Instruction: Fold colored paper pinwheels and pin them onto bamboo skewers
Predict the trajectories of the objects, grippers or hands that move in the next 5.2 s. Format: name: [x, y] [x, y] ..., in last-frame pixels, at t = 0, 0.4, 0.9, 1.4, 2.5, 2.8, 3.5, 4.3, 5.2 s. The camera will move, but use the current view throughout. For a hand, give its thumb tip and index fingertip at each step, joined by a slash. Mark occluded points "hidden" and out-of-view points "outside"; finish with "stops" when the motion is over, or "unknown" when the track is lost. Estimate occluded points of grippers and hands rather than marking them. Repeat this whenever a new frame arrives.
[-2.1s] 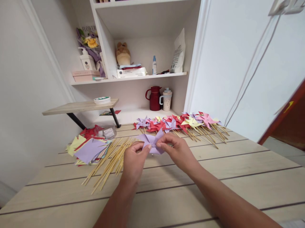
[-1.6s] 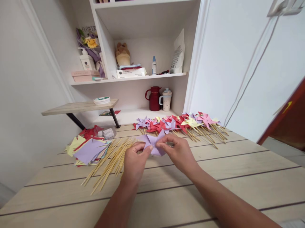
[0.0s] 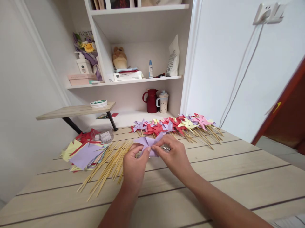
purple paper pinwheel: [150, 145] [147, 144] [152, 146] [152, 146] [152, 147] [151, 147] [135, 146] [129, 142] [132, 143]
left hand: [150, 147]/[151, 151] [146, 145]/[147, 145] [150, 147]/[151, 149] [149, 148]/[150, 151] [150, 148]/[149, 151] [150, 148]/[150, 151] [136, 147]/[136, 148] [130, 144]/[130, 147] [132, 144]/[131, 147]
right hand: [154, 145]/[157, 151] [154, 142]/[155, 130] [152, 146]/[152, 147] [154, 147]/[155, 151] [154, 146]/[158, 152] [153, 147]/[157, 152] [169, 131]/[165, 132] [154, 156]/[151, 154] [149, 158]/[148, 158]

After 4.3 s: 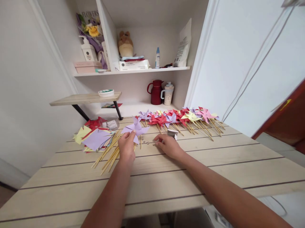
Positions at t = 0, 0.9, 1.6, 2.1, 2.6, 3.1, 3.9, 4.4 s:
left hand: [136, 131]/[135, 134] [138, 131]/[137, 134] [139, 132]/[138, 135] [139, 132]/[138, 134] stops
right hand: [157, 143]/[155, 142] [153, 145]/[152, 145] [156, 151]/[154, 151] [156, 144]/[154, 147] [155, 146]/[155, 146] [160, 159]/[161, 158] [159, 151]/[157, 153] [160, 160]/[158, 155]

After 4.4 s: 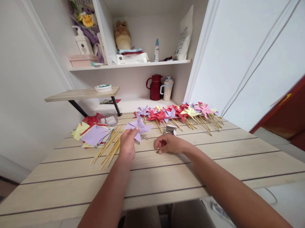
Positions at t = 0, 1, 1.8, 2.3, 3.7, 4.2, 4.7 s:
purple paper pinwheel: [139, 127] [140, 128] [141, 129] [141, 128] [141, 129] [141, 128] [151, 128]
small metal thumbtack: [157, 152] [157, 153] [156, 153] [155, 148] [156, 149] [156, 140] hidden
left hand: [140, 128]/[138, 131] [141, 128]/[139, 131] [142, 130]/[140, 132] [142, 129]/[141, 132] [142, 129]/[141, 131] [141, 128]/[140, 131] [149, 130]/[149, 130]
right hand: [159, 154]/[156, 150] [159, 155]/[158, 153] [157, 155]/[156, 153] [156, 137]/[158, 139] [159, 149]/[157, 149] [155, 140]/[156, 140] [156, 132]/[158, 133]

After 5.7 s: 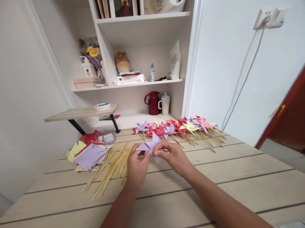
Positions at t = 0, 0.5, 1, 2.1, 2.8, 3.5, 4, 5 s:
purple paper pinwheel: [151, 146] [152, 146] [152, 148] [154, 148] [155, 157] [155, 157] [155, 158] [161, 147]
left hand: [150, 151]/[151, 148] [151, 151]/[151, 147] [151, 151]/[151, 149] [150, 151]/[152, 150] [149, 155]/[155, 153] [148, 155]/[154, 154] [147, 157]/[154, 155] [112, 147]/[114, 149]
right hand: [154, 152]/[155, 154] [155, 153]/[156, 154] [154, 151]/[157, 153] [155, 151]/[158, 131] [159, 150]/[158, 152] [160, 151]/[156, 153] [159, 153]/[154, 155] [164, 145]/[165, 144]

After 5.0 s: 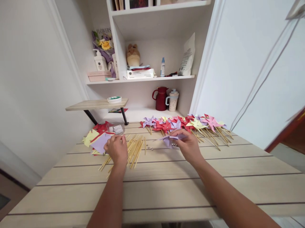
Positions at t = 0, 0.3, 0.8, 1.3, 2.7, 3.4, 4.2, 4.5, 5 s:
purple paper pinwheel: [168, 139] [167, 141] [167, 142] [167, 142] [166, 141] [165, 143] [171, 145] stops
bamboo skewer: hidden hidden hidden hidden hidden [131, 143] [151, 141] stops
left hand: [123, 136]/[124, 139] [129, 143]/[130, 144] [124, 145]/[123, 147] [126, 143]/[124, 139] [133, 145]/[133, 148] [133, 142]/[134, 144] [154, 137]/[156, 141] [152, 137]/[157, 143] [151, 136]/[156, 142]

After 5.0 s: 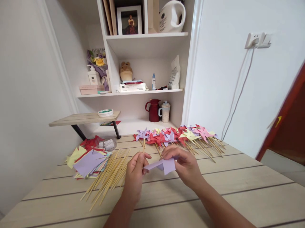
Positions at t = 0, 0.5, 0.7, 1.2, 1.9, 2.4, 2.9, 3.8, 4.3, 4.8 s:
purple paper pinwheel: [163, 165] [163, 166] [163, 165] [163, 166] [164, 166] [164, 167] [164, 167] [165, 171] stops
bamboo skewer: [143, 160] [144, 161] [145, 162] [146, 168] [149, 169] [149, 169] [149, 169] [151, 168] stops
left hand: [143, 153]/[150, 159] [147, 154]/[152, 160] [149, 156]/[153, 162] [155, 160]/[158, 169] [158, 167]/[160, 170] [157, 168]/[161, 168] [155, 167]/[161, 164] [152, 168]/[159, 170] stops
right hand: [167, 159]/[165, 160] [166, 158]/[165, 161] [167, 159]/[165, 161] [167, 159]/[165, 161] [167, 160]/[166, 161] [167, 160]/[165, 162] [167, 160]/[166, 163] [167, 164]/[166, 166] [168, 164]/[174, 166] [168, 165]/[169, 162]

